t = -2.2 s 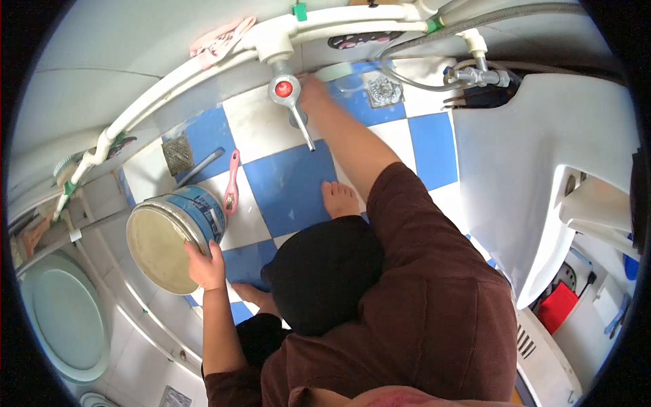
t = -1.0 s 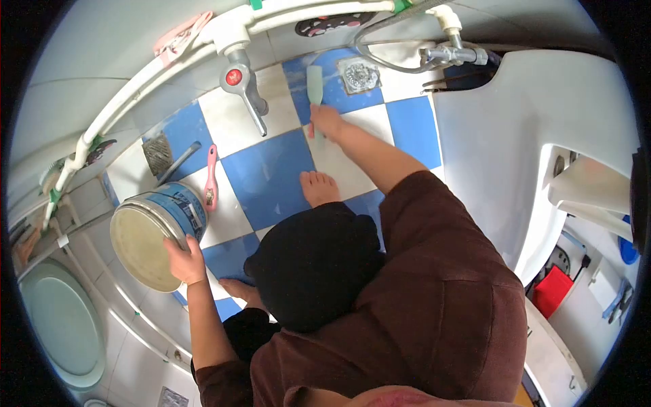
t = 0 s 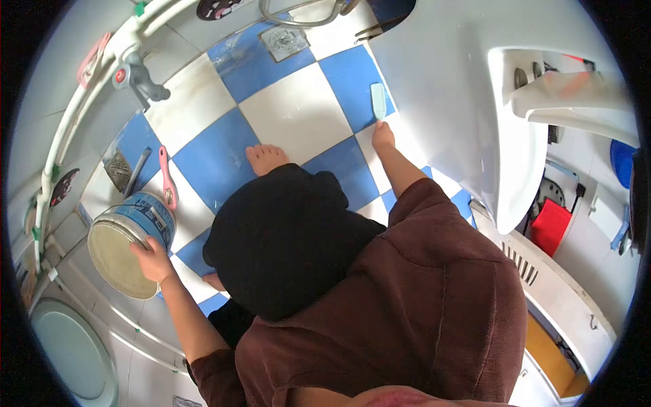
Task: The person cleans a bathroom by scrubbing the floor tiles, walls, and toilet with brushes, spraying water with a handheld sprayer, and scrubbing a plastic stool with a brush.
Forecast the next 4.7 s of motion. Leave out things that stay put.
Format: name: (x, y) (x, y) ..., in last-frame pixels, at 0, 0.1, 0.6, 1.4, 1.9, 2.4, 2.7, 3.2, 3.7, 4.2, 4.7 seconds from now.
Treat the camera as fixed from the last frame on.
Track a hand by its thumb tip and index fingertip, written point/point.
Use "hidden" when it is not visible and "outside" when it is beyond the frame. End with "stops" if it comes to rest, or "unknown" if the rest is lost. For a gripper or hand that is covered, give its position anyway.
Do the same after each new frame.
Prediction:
pale green scrub brush: (379, 107) (382, 86) (372, 62) (372, 63) (390, 107) (391, 108) (389, 101) (381, 92) (386, 104) (410, 159) (407, 144)
left hand: (147, 236)/(134, 240) (148, 236)/(132, 240) (149, 239)/(132, 241) (169, 208)/(147, 193) (195, 188)/(179, 171) (204, 185)/(193, 169) (190, 178)/(180, 162) (209, 160)/(201, 145) (187, 159)/(179, 143) (174, 162)/(176, 135) (182, 168)/(178, 141)
right hand: (376, 119)/(379, 126) (383, 97)/(384, 106) (374, 73)/(375, 81) (373, 74)/(374, 82) (391, 121)/(392, 125) (392, 120)/(392, 125) (391, 113)/(389, 123) (383, 103)/(384, 114) (384, 112)/(386, 114) (412, 171)/(414, 177) (413, 154)/(412, 163)

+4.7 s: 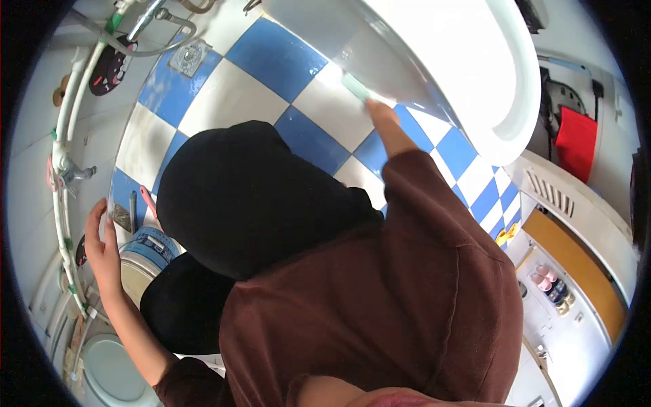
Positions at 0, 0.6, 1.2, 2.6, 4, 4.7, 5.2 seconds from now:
pale green scrub brush: (358, 90) (376, 122) (364, 104) (400, 110) (403, 116) (385, 111) (383, 109)
left hand: (106, 218)/(102, 201) (101, 203)/(97, 188) (95, 221)/(90, 207) (416, 141)/(436, 113) (502, 137)/(492, 124) stops
right hand: (367, 98)/(375, 107) (377, 130)/(372, 145) (368, 120)/(370, 117) (381, 108)/(379, 103) (391, 126)/(401, 118) (364, 112)/(378, 110) (359, 109)/(377, 108)

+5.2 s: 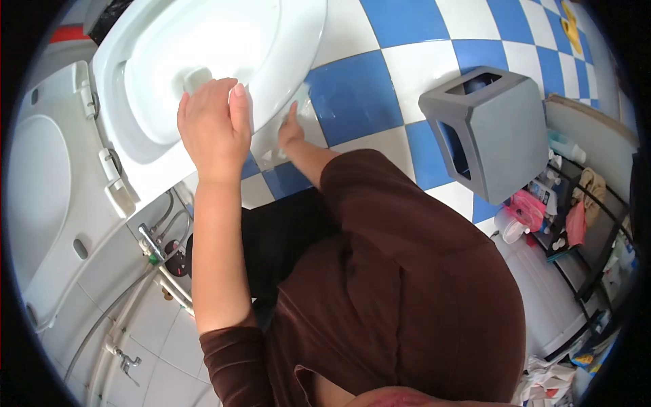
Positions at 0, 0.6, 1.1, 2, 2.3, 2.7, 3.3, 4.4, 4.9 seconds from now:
pale green scrub brush: (299, 97) (310, 72) (315, 71) (295, 100) (302, 87) (305, 84) hidden (285, 119) (227, 157)
left hand: (239, 86)/(236, 85) (238, 84)/(236, 83) (241, 83)/(237, 80) (239, 87)/(236, 86) (234, 87)/(235, 85) (235, 86)/(235, 86) (234, 86)/(235, 83) (198, 343)/(188, 335) (207, 335)/(199, 328)
right hand: (286, 124)/(295, 102) (303, 93)/(311, 78) (318, 90)/(318, 73) (280, 125)/(293, 105) (279, 109)/(300, 93) (290, 108)/(300, 86) (295, 72)/(300, 52) (270, 132)/(280, 124) (239, 169)/(242, 159)

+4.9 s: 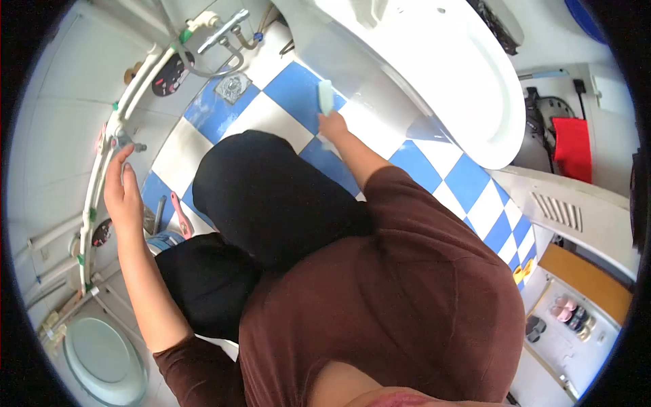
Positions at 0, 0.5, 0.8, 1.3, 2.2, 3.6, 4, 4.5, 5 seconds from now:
pale green scrub brush: (325, 101) (351, 106) (343, 97) (324, 77) (341, 85) (404, 128) (366, 76) (297, 21) (375, 101)
left hand: (125, 166)/(129, 147) (126, 175)/(131, 160) (124, 177)/(128, 162) (120, 183)/(125, 169) (126, 172)/(132, 156) (141, 161)/(147, 149) (143, 158)/(149, 144) (135, 168)/(140, 155) (139, 168)/(144, 152)
right hand: (320, 116)/(325, 115) (357, 111)/(362, 120) (347, 102)/(353, 110) (329, 83)/(334, 93) (349, 91)/(354, 103) (418, 143)/(421, 150) (375, 95)/(373, 106) (303, 36)/(301, 48) (381, 121)/(377, 132)

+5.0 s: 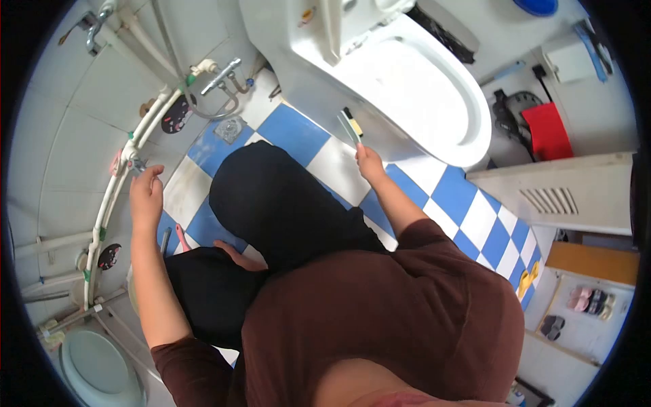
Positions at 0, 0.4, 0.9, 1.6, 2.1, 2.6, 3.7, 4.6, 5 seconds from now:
pale green scrub brush: (351, 128) (347, 112) (391, 208) (412, 249) (466, 229) (439, 245) (411, 120) (412, 162) (406, 168)
gray plastic stool: (470, 269) (470, 269) (470, 269) (470, 269) (483, 270) (453, 282) stops
left hand: (154, 181)/(159, 169) (195, 126)/(203, 116) (388, 98)/(405, 91) (379, 129)/(397, 109) (382, 118)/(401, 108) (393, 124)/(413, 108) (465, 158)/(452, 146) stops
right hand: (357, 144)/(356, 156) (360, 127)/(360, 137) (386, 215)/(379, 225) (403, 253)/(399, 262) (460, 237)/(458, 244) (438, 256)/(438, 257) (416, 126)/(411, 129) (411, 175)/(411, 165) (402, 181)/(404, 169)

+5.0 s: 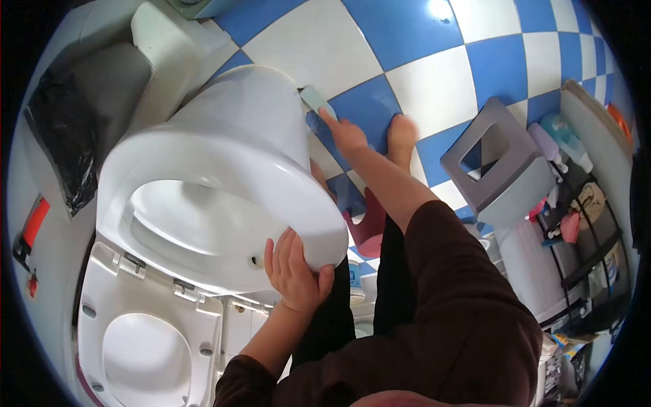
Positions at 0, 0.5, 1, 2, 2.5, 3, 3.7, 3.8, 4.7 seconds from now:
pale green scrub brush: (318, 104) (314, 128) (287, 69) (280, 82) (305, 135) (312, 146) hidden hidden (565, 85)
right hand: (334, 127)/(318, 109) (309, 150)/(309, 141) (308, 95)/(289, 73) (307, 102)/(282, 91) (336, 173)/(317, 148) (322, 183)/(321, 152) outside unknown

